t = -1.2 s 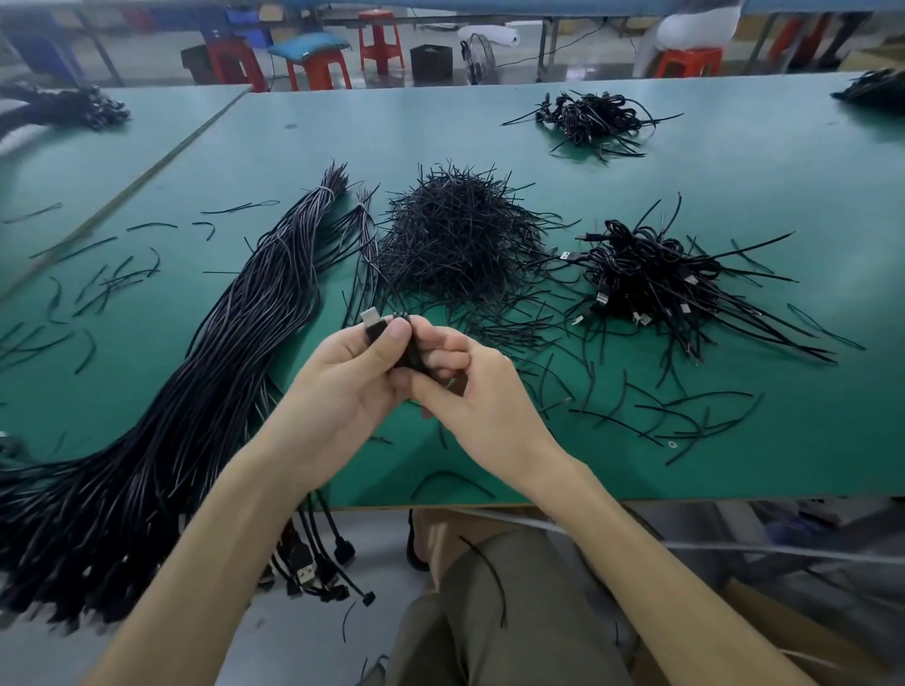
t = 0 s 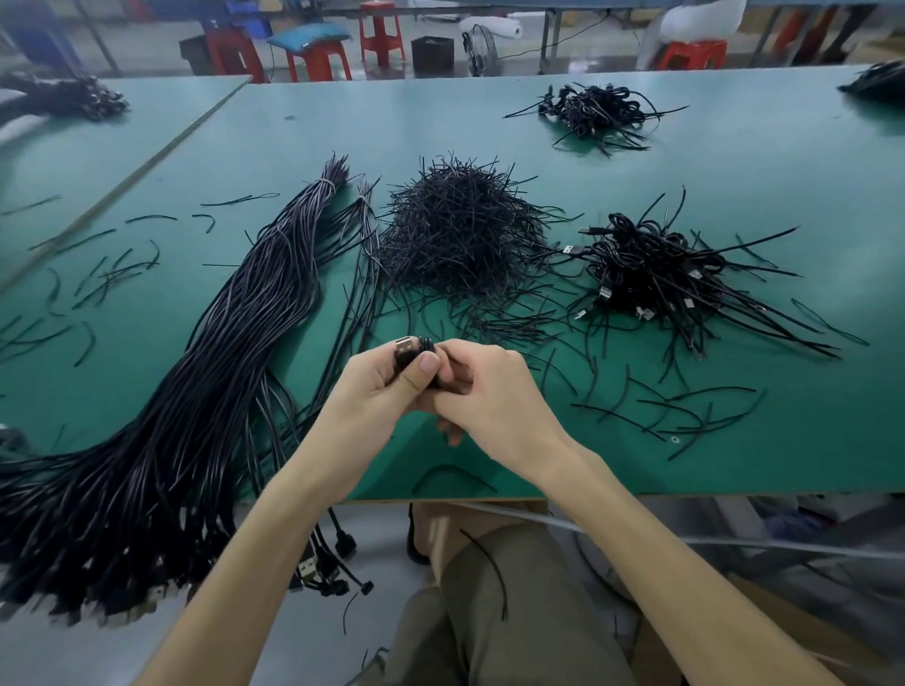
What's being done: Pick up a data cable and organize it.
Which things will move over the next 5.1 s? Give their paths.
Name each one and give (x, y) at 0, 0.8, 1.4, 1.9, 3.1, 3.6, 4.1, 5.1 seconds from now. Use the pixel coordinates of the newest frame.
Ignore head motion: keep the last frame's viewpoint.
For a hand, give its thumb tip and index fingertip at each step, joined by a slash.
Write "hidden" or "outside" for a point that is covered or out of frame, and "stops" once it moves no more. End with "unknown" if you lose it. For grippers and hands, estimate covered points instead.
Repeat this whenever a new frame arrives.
black USB data cable: (419, 354) (423, 358) (419, 383) (412, 383) (425, 381) (402, 270) (405, 273) (448, 292)
left hand: (432, 354)/(443, 380) (440, 367)/(456, 374) (422, 386)/(394, 372) (406, 368)/(410, 371) (427, 354)/(424, 409) (391, 267)/(402, 301) (393, 272)/(406, 307) (429, 284)/(426, 330)
right hand: (432, 394)/(437, 392) (438, 396)/(432, 390) (470, 409)/(435, 393) (439, 403)/(419, 383) (487, 396)/(443, 363) (440, 358)/(441, 336) (455, 325)/(455, 330) (447, 321)/(457, 318)

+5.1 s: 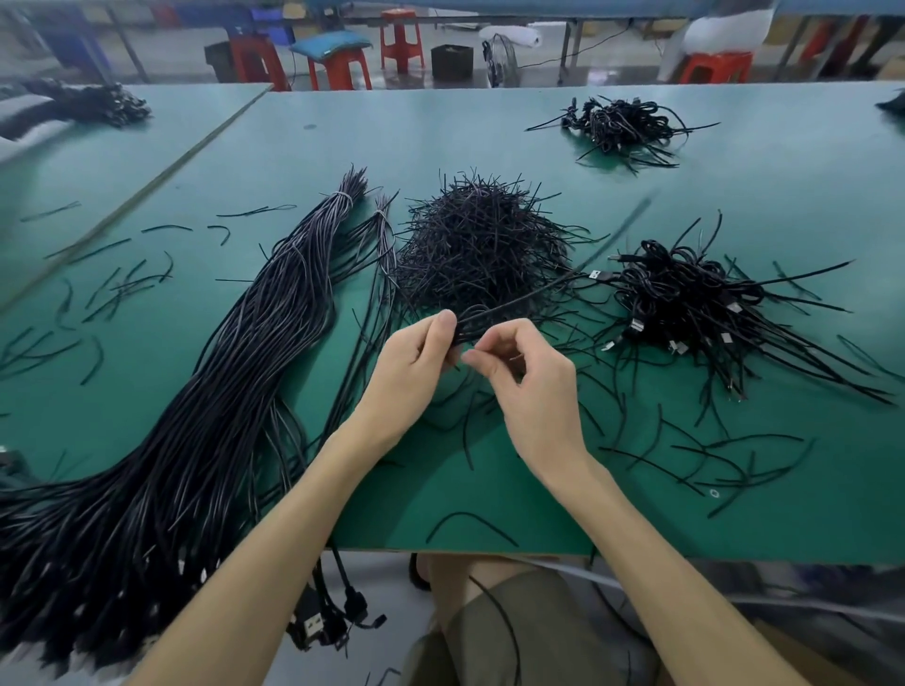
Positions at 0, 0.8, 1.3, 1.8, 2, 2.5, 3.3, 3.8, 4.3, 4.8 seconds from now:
black USB data cable: (470, 322) (474, 349) (469, 363) (494, 330) (484, 326) (459, 342) (455, 365) (473, 321) (498, 289) (484, 303)
short black twist tie: (464, 349) (458, 360) (460, 367) (483, 334) (477, 345) (470, 339) hidden hidden hidden hidden
left hand: (449, 312)/(445, 363) (451, 328)/(446, 380) (452, 324)/(436, 389) (467, 329)/(474, 336) (469, 333)/(449, 384) (416, 346)/(460, 293) (431, 373)/(474, 328) (478, 333)/(455, 327) (487, 300)/(441, 347) (474, 295)/(449, 347)
right hand: (467, 352)/(479, 350) (456, 365)/(460, 357) (489, 376)/(474, 380) (492, 337)/(494, 358) (487, 342)/(492, 368) (482, 335)/(499, 358) (499, 358)/(490, 372) (508, 321)/(499, 334) (520, 322)/(499, 332) (506, 310)/(501, 337)

